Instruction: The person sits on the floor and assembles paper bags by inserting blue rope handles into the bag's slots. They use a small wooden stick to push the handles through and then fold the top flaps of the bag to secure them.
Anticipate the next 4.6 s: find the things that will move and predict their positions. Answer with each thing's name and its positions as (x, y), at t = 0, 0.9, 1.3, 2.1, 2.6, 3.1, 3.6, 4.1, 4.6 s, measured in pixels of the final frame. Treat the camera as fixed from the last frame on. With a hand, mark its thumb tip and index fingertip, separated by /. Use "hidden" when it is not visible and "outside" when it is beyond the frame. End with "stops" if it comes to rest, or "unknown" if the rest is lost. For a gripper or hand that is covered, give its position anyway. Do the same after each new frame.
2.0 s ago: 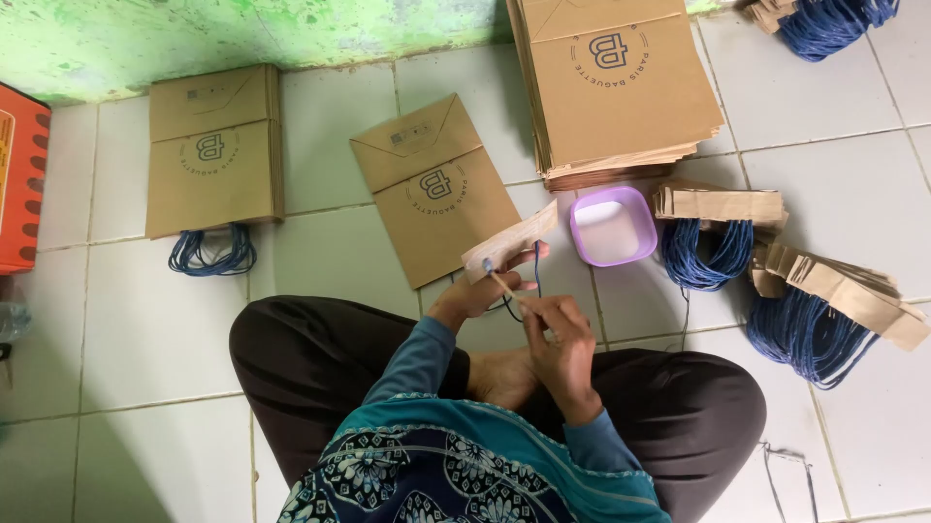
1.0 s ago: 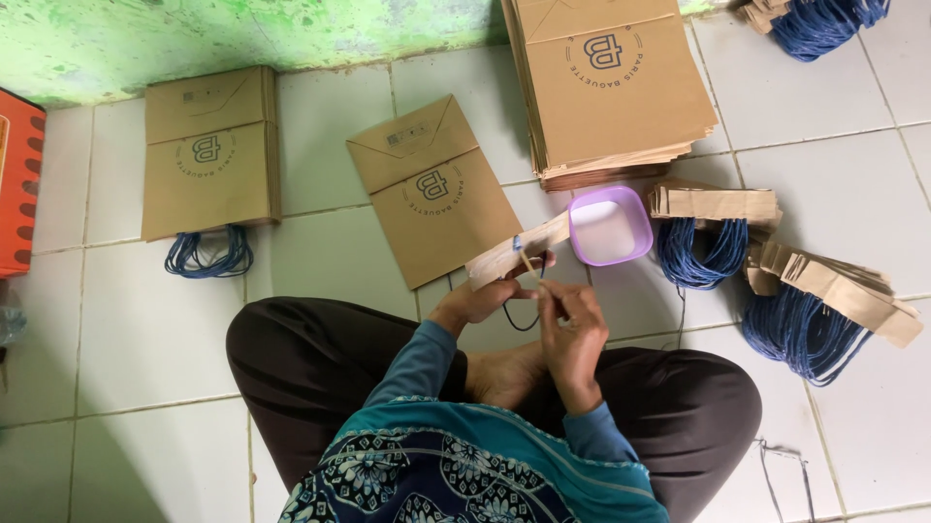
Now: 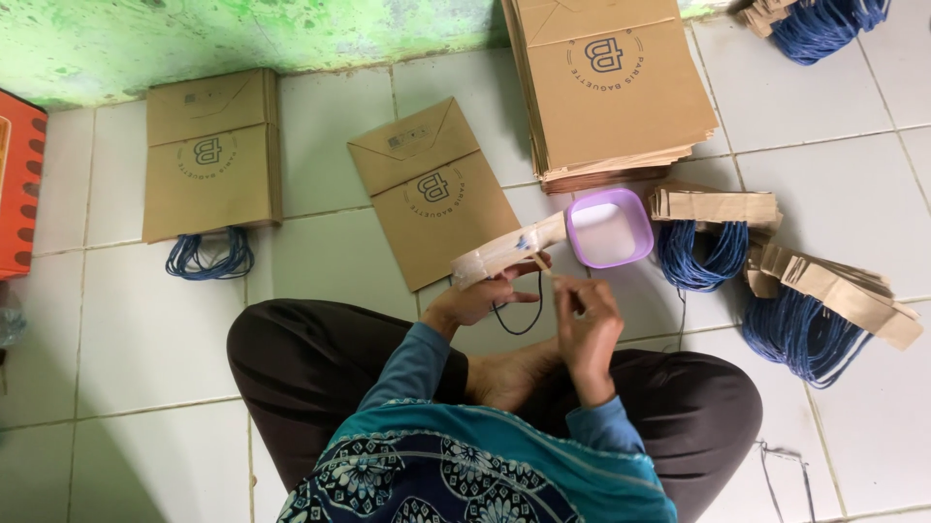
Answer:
blue rope handle with paper strip: (511, 257) (539, 251) (552, 250) (476, 277) (478, 277) (479, 278) (478, 276) (478, 270) (472, 231)
small wooden glue stick: (538, 260) (617, 251) stops
left hand: (518, 291)/(539, 244) (489, 342)/(500, 328) (462, 255)/(460, 245) (458, 250)/(453, 252) (457, 266)/(460, 259) (449, 273)/(461, 251) (446, 275)/(456, 252) (444, 264)/(451, 249) (441, 267)/(452, 236)
right hand: (558, 282)/(561, 288) (574, 264)/(568, 266) (582, 264)/(579, 268) (500, 262)/(499, 262) (498, 257)/(497, 256) (496, 258)/(498, 256) (496, 255)/(496, 254) (506, 247)/(507, 245) (510, 251)/(500, 234)

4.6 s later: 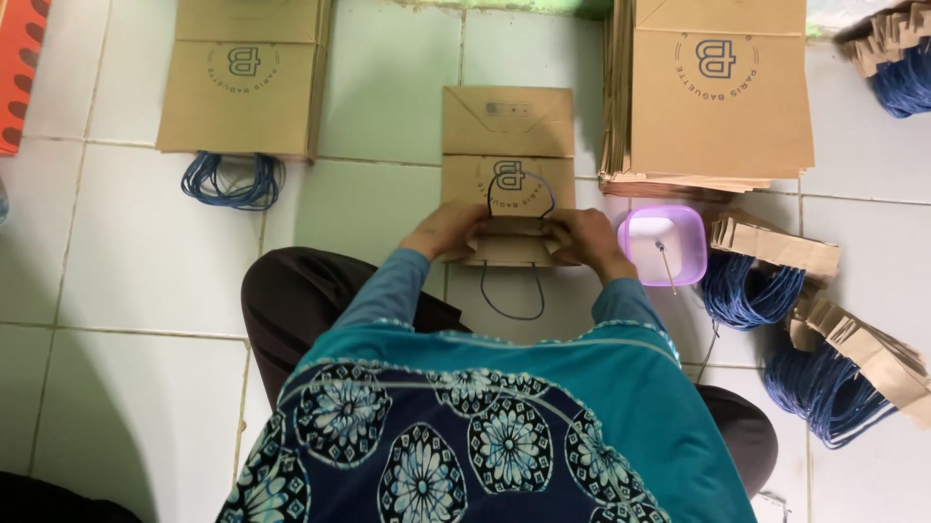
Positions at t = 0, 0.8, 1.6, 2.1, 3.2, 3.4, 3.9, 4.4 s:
brown paper bag: (508, 171) (518, 169) (522, 157) (527, 171) stops
blue rope handle with paper strip: (518, 212) (527, 215) (516, 243) (521, 214) (525, 215) stops
left hand: (475, 243)/(493, 212) (485, 224)/(495, 218) (488, 240)/(500, 229) (475, 221)/(479, 218) (482, 223)/(485, 219) stops

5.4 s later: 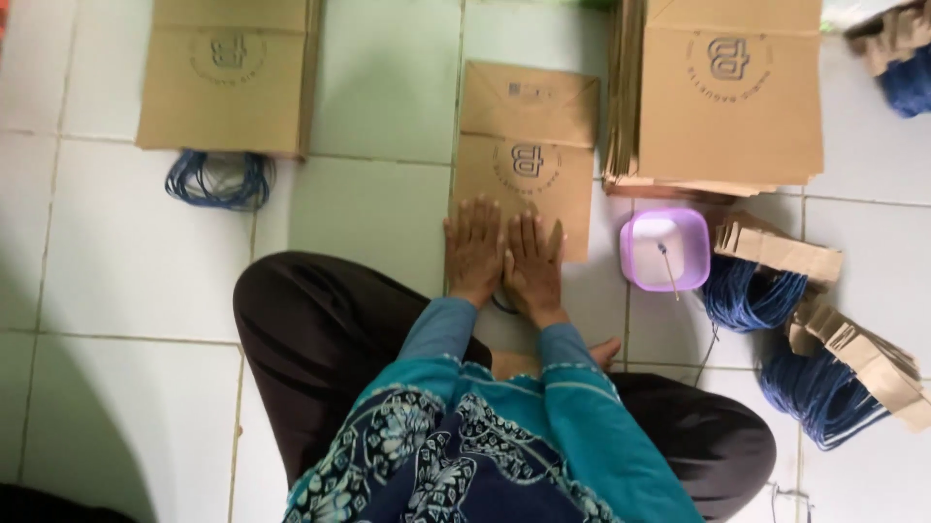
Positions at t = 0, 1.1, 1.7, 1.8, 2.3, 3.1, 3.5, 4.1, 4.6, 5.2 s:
brown paper bag: (525, 161) (524, 157) (523, 157) (523, 156) (524, 158) (527, 160) (523, 162) (522, 165) (519, 164) (454, 131)
left hand: (504, 236)/(498, 205) (502, 245)/(500, 206) (544, 249)/(545, 215) (539, 252)/(545, 220) (507, 235)/(498, 202) (510, 236)/(497, 203) (522, 250)/(528, 220) (519, 253)/(522, 220) (472, 250)/(457, 218) (390, 214)/(392, 169)
right hand: (507, 249)/(511, 216) (490, 240)/(503, 209) (544, 243)/(558, 213) (543, 246)/(557, 215) (515, 258)/(533, 229) (511, 255)/(517, 225) (517, 247)/(541, 222) (528, 260)/(534, 228) (577, 250)/(598, 229) (538, 223)/(551, 203)

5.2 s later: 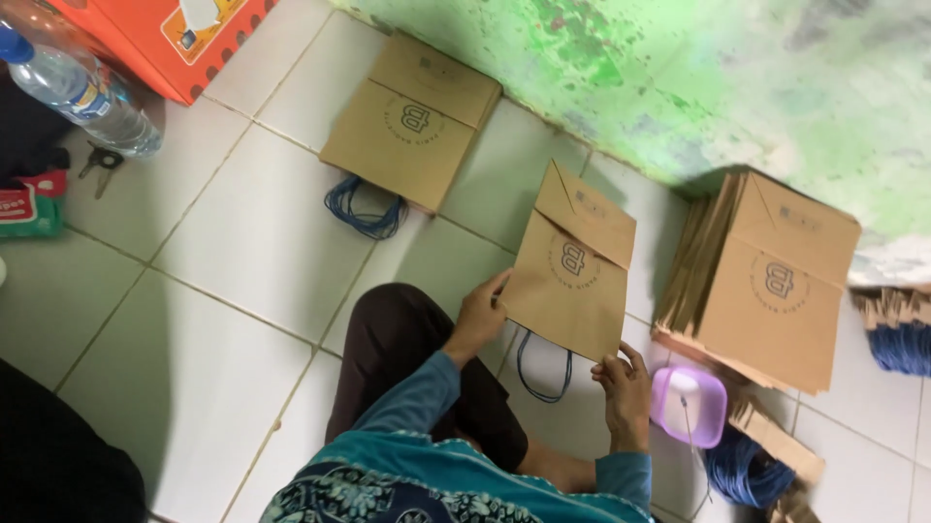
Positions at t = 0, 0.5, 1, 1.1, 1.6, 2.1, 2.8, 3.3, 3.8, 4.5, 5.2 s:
brown paper bag: (572, 261) (418, 120) (414, 120) (416, 120) (401, 112) stops
brown paper bag: (778, 280) (778, 280) (778, 280) (778, 280) (778, 280) (778, 280) (783, 286) (639, 277) (559, 291) stops
left hand: (498, 303)/(511, 269) (325, 165)/(327, 136) (340, 141)/(331, 127) (342, 145)/(333, 127) (375, 164)/(372, 154) (628, 301)/(622, 283) (720, 313)/(722, 284) (578, 328)/(574, 295) (524, 334)/(519, 302) (717, 425)/(760, 409) (730, 428)/(766, 418)
right hand: (607, 356)/(617, 343) (437, 210)/(450, 199) (420, 188)/(454, 178) (423, 196)/(454, 183) (461, 251)/(461, 245) (709, 378)/(725, 370) (810, 394)/(817, 404) (673, 388)/(683, 395) (598, 403)/(603, 396) (726, 488)/(728, 494) (745, 499)/(755, 510)

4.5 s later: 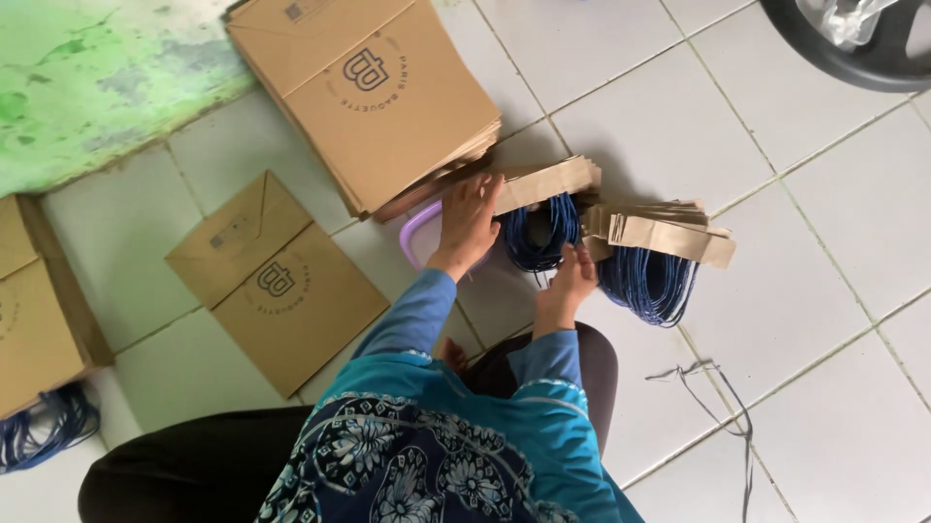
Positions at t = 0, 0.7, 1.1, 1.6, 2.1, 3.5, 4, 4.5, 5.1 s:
small wooden glue stick: (453, 253) (453, 253) (453, 253) (453, 253) (453, 253) (454, 275) (378, 319) (353, 341) (341, 355)
blue rope handle with paper strip: (541, 192) (552, 191) (513, 200) (384, 338) (335, 351) (325, 360) stops
blue rope handle with paper strip: hidden hidden hidden (401, 351) (389, 331) stops
left hand: (493, 223)/(499, 177) (503, 214)/(510, 178) (466, 235)/(467, 194) (362, 376)/(351, 346) (363, 407)/(332, 341) (328, 356)/(351, 333) (351, 368)/(361, 333) (357, 378)/(358, 328) (352, 382)/(355, 336)
right hand: (569, 245)/(579, 243) (567, 248)/(583, 247) (562, 246)/(563, 239) (423, 354)/(440, 353) (363, 387)/(367, 382) (462, 279)/(460, 274) (410, 335)/(409, 324) (384, 356)/(382, 349) (376, 364)/(369, 360)

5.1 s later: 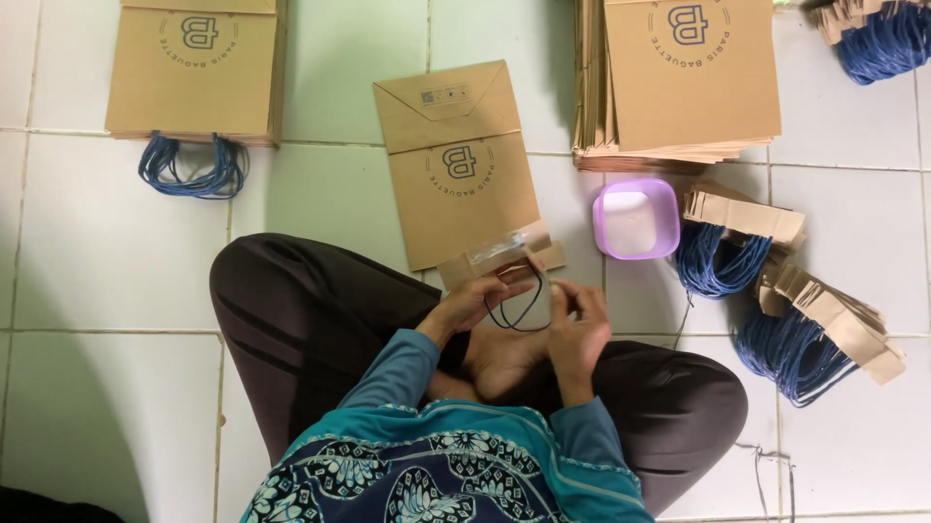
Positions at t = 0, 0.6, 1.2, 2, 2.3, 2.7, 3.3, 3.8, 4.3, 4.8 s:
small wooden glue stick: (534, 263) (519, 263) (488, 279) (514, 277) (546, 263) (528, 271) (536, 269) (498, 282) (553, 261) (561, 258)
right hand: (558, 290)/(555, 282) (542, 290)/(539, 283) (520, 300)/(516, 292) (536, 298)/(532, 290) (563, 292)/(563, 284) (554, 293)/(549, 290) (557, 296)/(554, 290) (520, 304)/(517, 299) (569, 291)/(567, 285) (581, 289)/(579, 281)

